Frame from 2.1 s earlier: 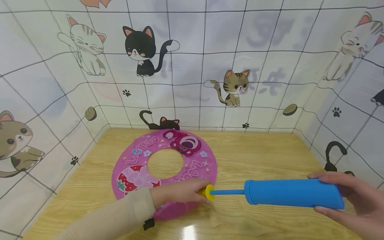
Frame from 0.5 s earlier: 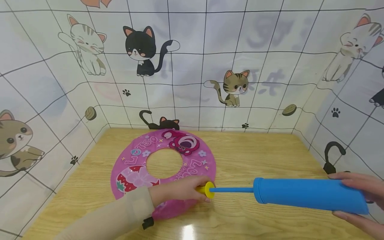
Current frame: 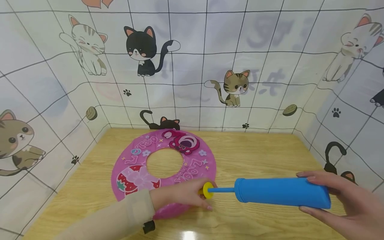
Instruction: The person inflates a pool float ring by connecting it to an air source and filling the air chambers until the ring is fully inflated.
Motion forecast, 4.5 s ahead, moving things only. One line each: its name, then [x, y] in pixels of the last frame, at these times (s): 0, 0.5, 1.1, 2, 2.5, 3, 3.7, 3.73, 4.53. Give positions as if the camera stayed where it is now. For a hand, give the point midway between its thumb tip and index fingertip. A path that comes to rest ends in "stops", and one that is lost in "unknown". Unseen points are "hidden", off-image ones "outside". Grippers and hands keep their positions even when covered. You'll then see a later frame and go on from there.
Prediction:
blue hand air pump with yellow nozzle: [272, 191] [241, 189] [255, 187] [288, 190] [248, 186] [242, 186] [289, 188] [290, 189] [241, 187]
left hand: [217, 199] [220, 190] [221, 190] [215, 190] [214, 190] [217, 189] [212, 191] stops
right hand: [305, 194] [261, 192] [280, 188] [326, 190] [272, 187] [264, 186] unknown

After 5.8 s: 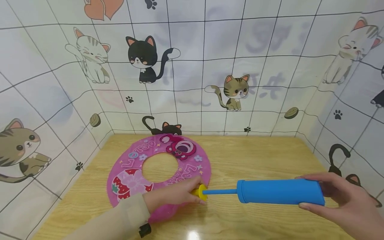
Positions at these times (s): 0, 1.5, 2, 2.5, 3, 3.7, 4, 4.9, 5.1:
blue hand air pump with yellow nozzle: [269, 191] [270, 191] [256, 190] [235, 193] [253, 192] [256, 195] [238, 194] [263, 190] [267, 192]
left hand: [208, 195] [203, 195] [205, 196] [210, 198] [206, 196] [203, 200] [206, 199] [200, 194] [198, 194]
right hand: [305, 190] [304, 197] [285, 196] [256, 197] [282, 198] [286, 198] [261, 196] [296, 196] [303, 196]

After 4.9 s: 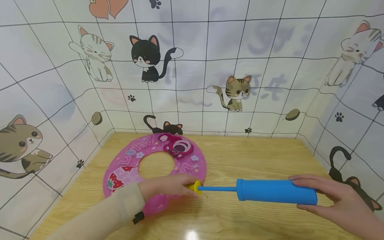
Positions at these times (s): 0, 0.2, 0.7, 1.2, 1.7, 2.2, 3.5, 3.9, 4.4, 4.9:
blue hand air pump with yellow nozzle: [264, 191] [269, 192] [247, 185] [235, 186] [266, 193] [263, 199] [266, 193] [257, 197] [238, 197] [247, 195]
left hand: [201, 193] [199, 193] [207, 191] [210, 191] [206, 196] [206, 200] [200, 195] [202, 197] [209, 202] [208, 199]
right hand: [298, 196] [305, 196] [272, 188] [257, 190] [299, 197] [293, 201] [299, 195] [287, 198] [260, 198] [272, 196]

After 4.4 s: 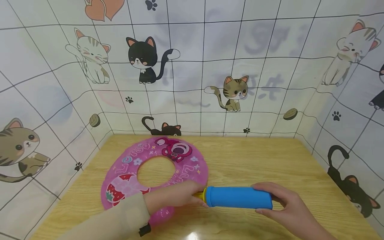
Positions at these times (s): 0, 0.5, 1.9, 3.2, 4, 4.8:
pink inflatable swim ring: [155, 177] [154, 177] [151, 179] [145, 175] [149, 180] [145, 176]
blue hand air pump with yellow nozzle: [236, 197] [245, 195] [235, 197] [252, 196] [227, 198] [245, 197]
left hand: [207, 203] [206, 200] [206, 202] [187, 199] [200, 203] [188, 200]
right hand: [258, 198] [270, 196] [256, 197] [285, 197] [247, 198] [276, 200]

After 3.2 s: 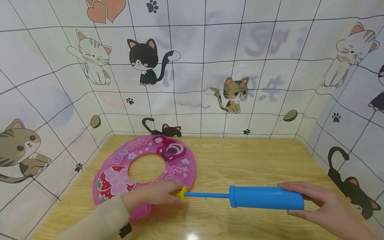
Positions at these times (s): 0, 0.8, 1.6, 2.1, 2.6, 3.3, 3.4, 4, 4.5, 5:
blue hand air pump with yellow nozzle: [253, 197] [227, 199] [245, 198] [253, 194] [230, 193] [241, 193] [244, 192] [232, 193] [215, 194] [224, 194]
left hand: [187, 200] [200, 204] [188, 201] [193, 199] [202, 200] [189, 198] [186, 198] [184, 197] [191, 199] [185, 200]
right hand: [286, 198] [248, 199] [276, 201] [284, 195] [251, 193] [271, 194] [274, 194] [260, 194] [235, 195] [248, 194]

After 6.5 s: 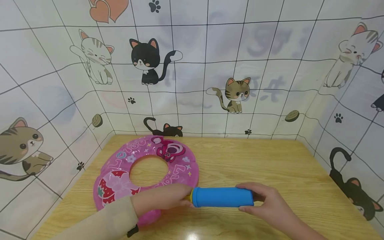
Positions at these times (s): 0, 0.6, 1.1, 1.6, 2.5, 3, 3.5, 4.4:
blue hand air pump with yellow nozzle: [220, 197] [239, 195] [251, 194] [231, 193] [240, 194] [250, 195] [229, 193] [246, 194]
left hand: [196, 204] [190, 202] [188, 200] [199, 194] [196, 196] [190, 195] [200, 192] [196, 196]
right hand: [240, 197] [267, 195] [283, 194] [256, 192] [268, 195] [282, 195] [251, 193] [275, 195]

